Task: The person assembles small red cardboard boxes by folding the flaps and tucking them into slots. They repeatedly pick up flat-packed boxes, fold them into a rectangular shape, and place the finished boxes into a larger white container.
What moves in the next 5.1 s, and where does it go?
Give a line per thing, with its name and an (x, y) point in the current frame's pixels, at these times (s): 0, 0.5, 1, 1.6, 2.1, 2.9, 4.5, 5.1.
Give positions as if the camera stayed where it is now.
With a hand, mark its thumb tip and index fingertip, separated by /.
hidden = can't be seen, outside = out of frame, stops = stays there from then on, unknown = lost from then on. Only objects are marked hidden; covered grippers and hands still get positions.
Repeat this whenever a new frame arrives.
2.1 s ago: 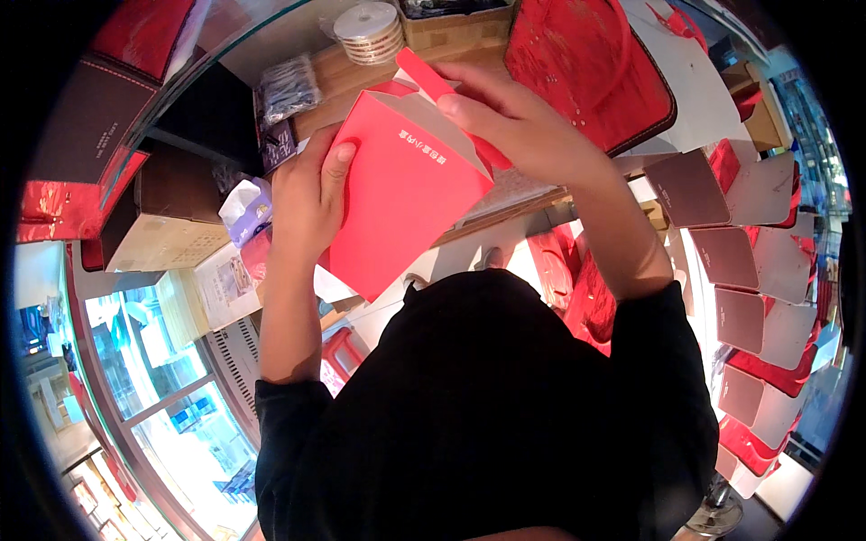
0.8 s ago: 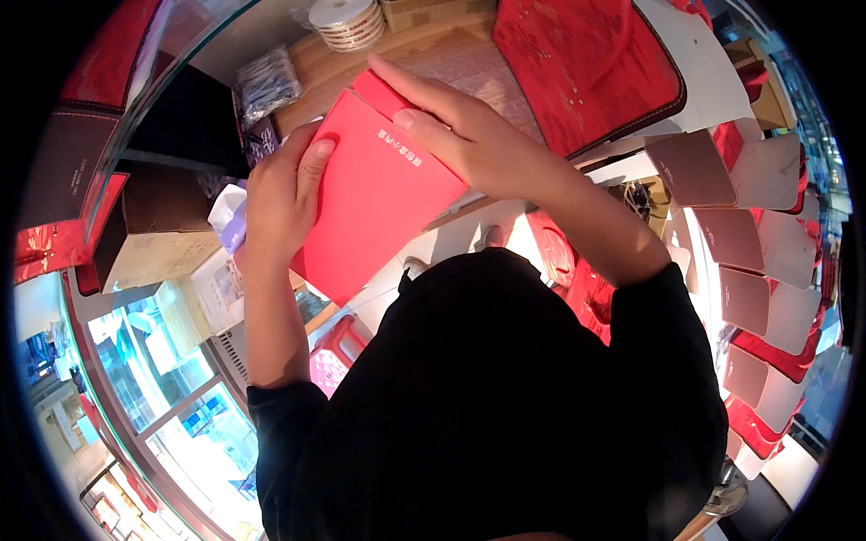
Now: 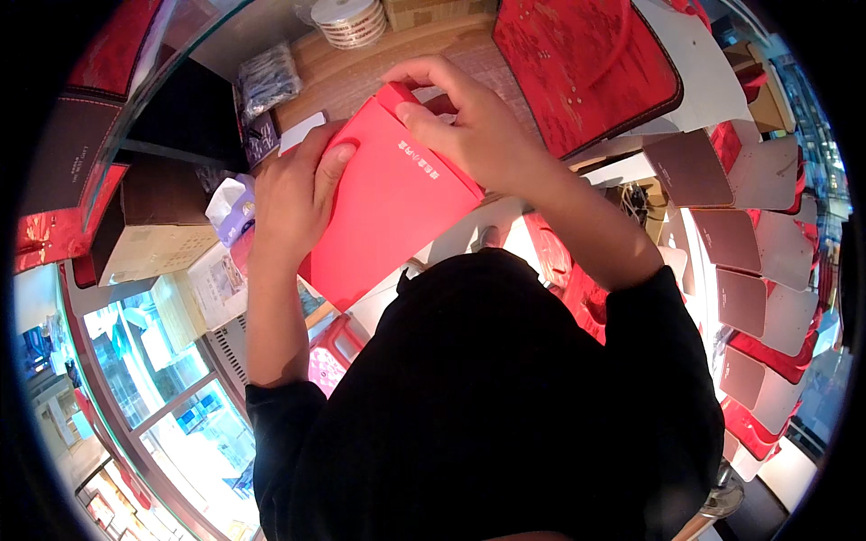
small red cardboard box: (383, 193) (391, 200) (384, 197) (399, 217) (400, 217) (404, 225) (400, 175) (425, 178)
left hand: (351, 142)/(344, 130) (370, 151)/(354, 129) (360, 145)/(351, 114) (388, 146)/(372, 108) (387, 151)/(382, 109) (403, 165)/(395, 120) (321, 139)/(326, 102) (368, 172)/(358, 140)
right hand: (405, 115)/(388, 81) (411, 115)/(409, 97) (403, 171)/(400, 77) (411, 182)/(391, 93) (416, 182)/(396, 98) (414, 141)/(406, 123) (436, 129)/(419, 84) (484, 144)/(487, 90)

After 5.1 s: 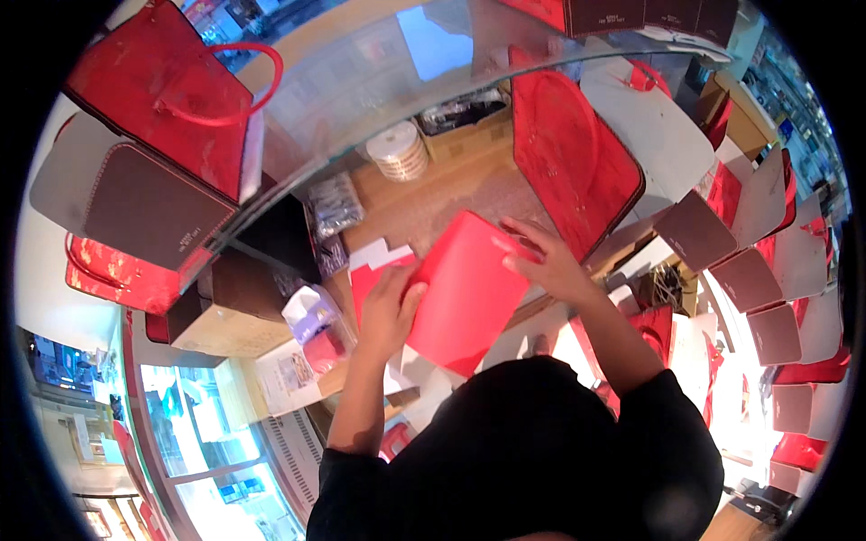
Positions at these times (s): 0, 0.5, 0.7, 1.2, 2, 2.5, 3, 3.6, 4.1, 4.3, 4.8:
small red cardboard box: (467, 291) (471, 338) (522, 340) (522, 340) (522, 340) (522, 340) (523, 343) (510, 402) (556, 364) (551, 317) (469, 279)
left hand: (424, 288)/(415, 263) (403, 327)/(404, 326) (431, 371)/(437, 378) (464, 371)/(468, 371) (507, 423)/(505, 418) (517, 383)/(512, 373) (520, 353)/(509, 346) (523, 410)/(515, 396) (560, 407)/(541, 371) (544, 396)/(519, 343) (448, 322)/(431, 287)
right hand: (507, 260)/(505, 217) (480, 320)/(476, 277) (481, 322)/(483, 295) (536, 349)/(537, 351) (537, 407)/(537, 405) (531, 403)/(539, 401) (529, 360)/(543, 357) (520, 412)/(513, 418) (575, 408)/(586, 367) (569, 385)/(578, 331) (518, 300)/(526, 251)

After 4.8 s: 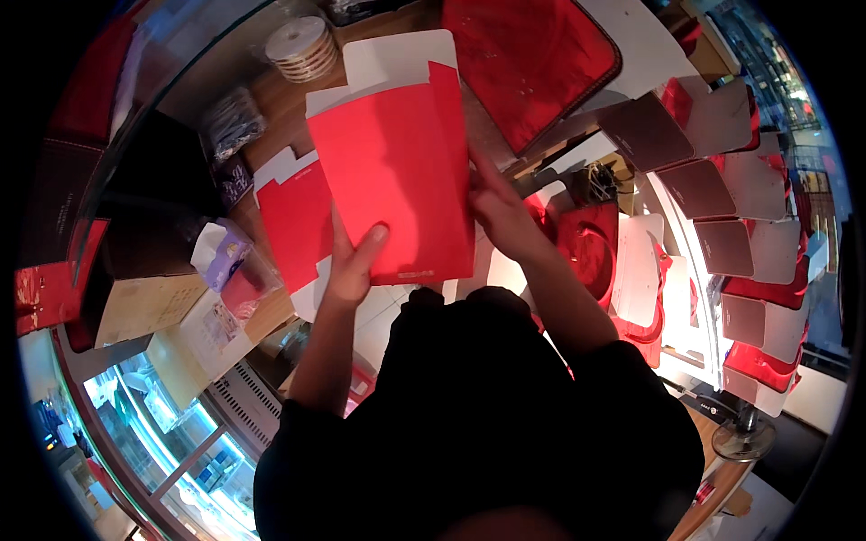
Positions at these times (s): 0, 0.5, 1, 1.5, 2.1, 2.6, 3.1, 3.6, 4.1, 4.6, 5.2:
small red cardboard box: (395, 176) (373, 172) (372, 148) (375, 135) (377, 150) (374, 160) (368, 162) (365, 154) (364, 157) (363, 166) (365, 155)
left hand: (380, 227)/(353, 188) (355, 175)/(287, 127) (362, 150)/(283, 107) (371, 124)/(289, 82) (347, 135)/(318, 120) (316, 118)/(303, 121) (312, 131)/(297, 126) (320, 125)/(299, 112) (326, 121)/(292, 89) (315, 125)/(305, 117) (320, 127)/(308, 112)
right hand: (465, 191)/(468, 136) (410, 166)/(411, 84) (426, 108)/(408, 36) (417, 102)/(402, 18) (406, 105)/(383, 58) (387, 90)/(386, 78) (379, 93)/(383, 82) (384, 104)/(371, 63) (384, 108)/(363, 73) (387, 92)/(360, 73) (385, 80)/(352, 61)

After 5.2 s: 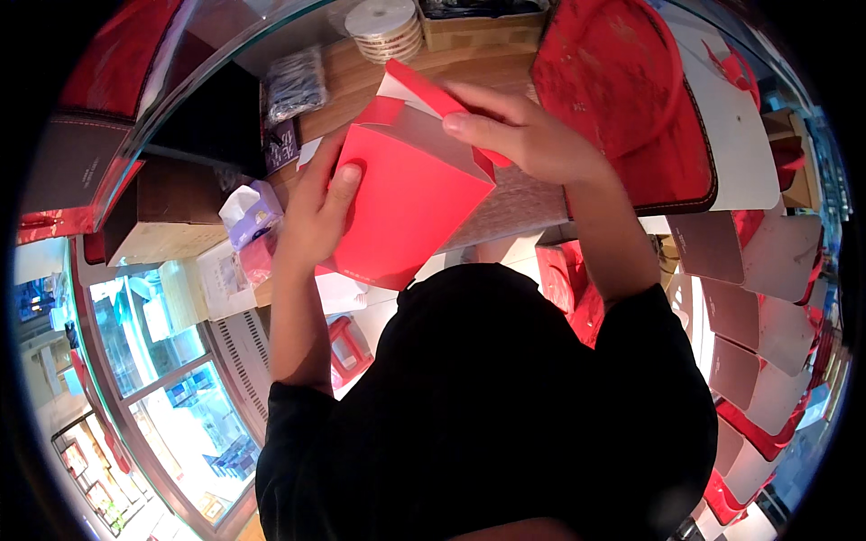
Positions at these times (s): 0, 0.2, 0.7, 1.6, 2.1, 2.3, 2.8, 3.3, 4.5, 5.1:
small red cardboard box: (410, 187) (401, 184) (405, 178) (363, 250) (437, 266) (556, 253) (736, 259) (746, 254) (595, 132) (576, 80)
large red gift carrier with white interior: (659, 115) (659, 115) (659, 115) (659, 115) (659, 115) (659, 115) (659, 115) (659, 115) (622, 130) (635, 127)
left hand: (361, 164)/(358, 128) (358, 157)/(356, 122) (374, 153)/(365, 117) (352, 228)/(340, 170) (429, 300)/(402, 252) (572, 362)/(596, 374) (754, 376)/(804, 194) (735, 319)/(764, 221) (580, 160)/(587, 77) (580, 175)/(593, 97)
right hand: (446, 133)/(419, 87) (430, 134)/(410, 70) (433, 129)/(403, 89) (383, 230)/(353, 169) (506, 293)/(522, 223) (686, 341)/(687, 232) (787, 373)/(808, 295) (706, 281)/(776, 278) (574, 142)/(558, 102) (556, 83)/(539, 50)

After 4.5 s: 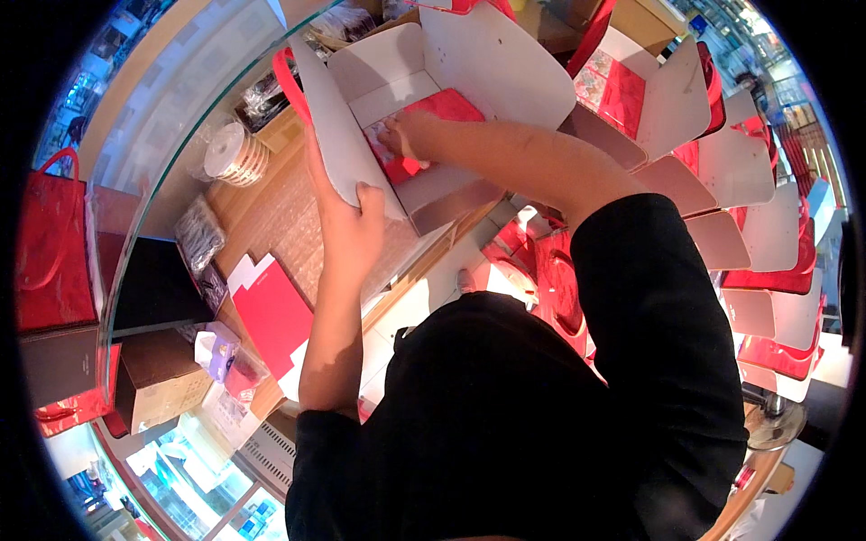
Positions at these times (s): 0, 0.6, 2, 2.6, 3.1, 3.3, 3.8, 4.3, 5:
small red cardboard box: (426, 133) (395, 100) hidden hidden hidden hidden hidden hidden hidden
small red cardboard box: (275, 318) (275, 318) (285, 309) (279, 291) (322, 319) (325, 322) (314, 298) (292, 271) (278, 287)
large red gift carrier with white interior: (419, 122) (426, 113) (454, 90) stops
left hand: (359, 188)/(315, 128) (365, 199)/(335, 135) (313, 370)/(311, 362) (252, 307)/(236, 302) (291, 314)/(298, 311) (298, 323)/(297, 318) (318, 326)/(292, 339) (302, 294)/(285, 273) (283, 327)/(228, 287)
right hand: (414, 154)/(383, 131) (381, 113)/(352, 96) (309, 302)/(323, 295) (303, 261)/(298, 249) (335, 316)/(323, 286) (342, 326)/(320, 296) (330, 262)/(324, 250) (326, 257)/(318, 224) (314, 305)/(291, 221)

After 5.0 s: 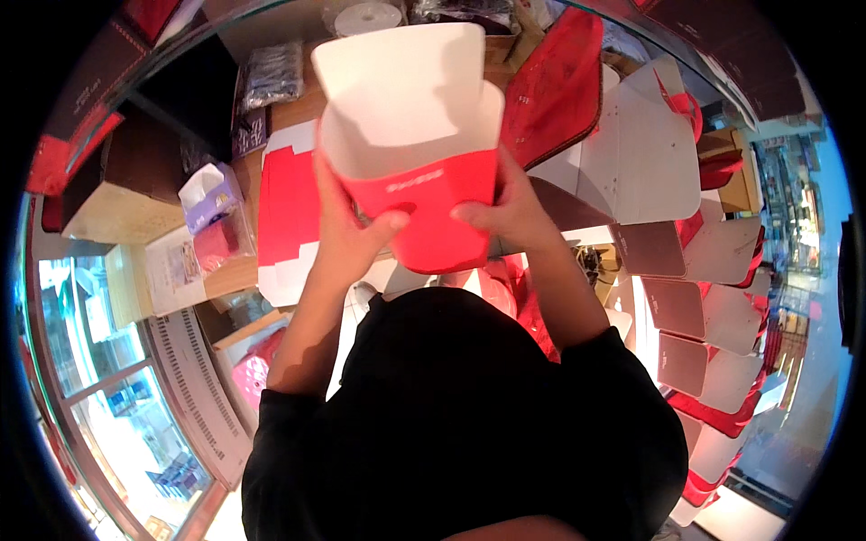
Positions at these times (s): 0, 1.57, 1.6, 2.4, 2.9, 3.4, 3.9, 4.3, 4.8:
small red cardboard box: (419, 169) (443, 189) (438, 187) (423, 166) (446, 200) (453, 228) (456, 214) (450, 205) (436, 196)
left hand: (413, 211)/(347, 128) (418, 188)/(357, 102) (417, 186)/(359, 104) (410, 184)/(373, 136) (418, 218)/(340, 122) (427, 209)/(388, 137) (420, 194)/(372, 147) (437, 198)/(408, 119) (423, 174)/(395, 97)
right hand: (452, 213)/(462, 125) (499, 141)/(510, 93) (496, 142)/(507, 91) (448, 178)/(520, 103) (483, 195)/(511, 109) (508, 194)/(516, 133) (504, 224)/(523, 164) (487, 200)/(503, 151) (463, 202)/(459, 133)

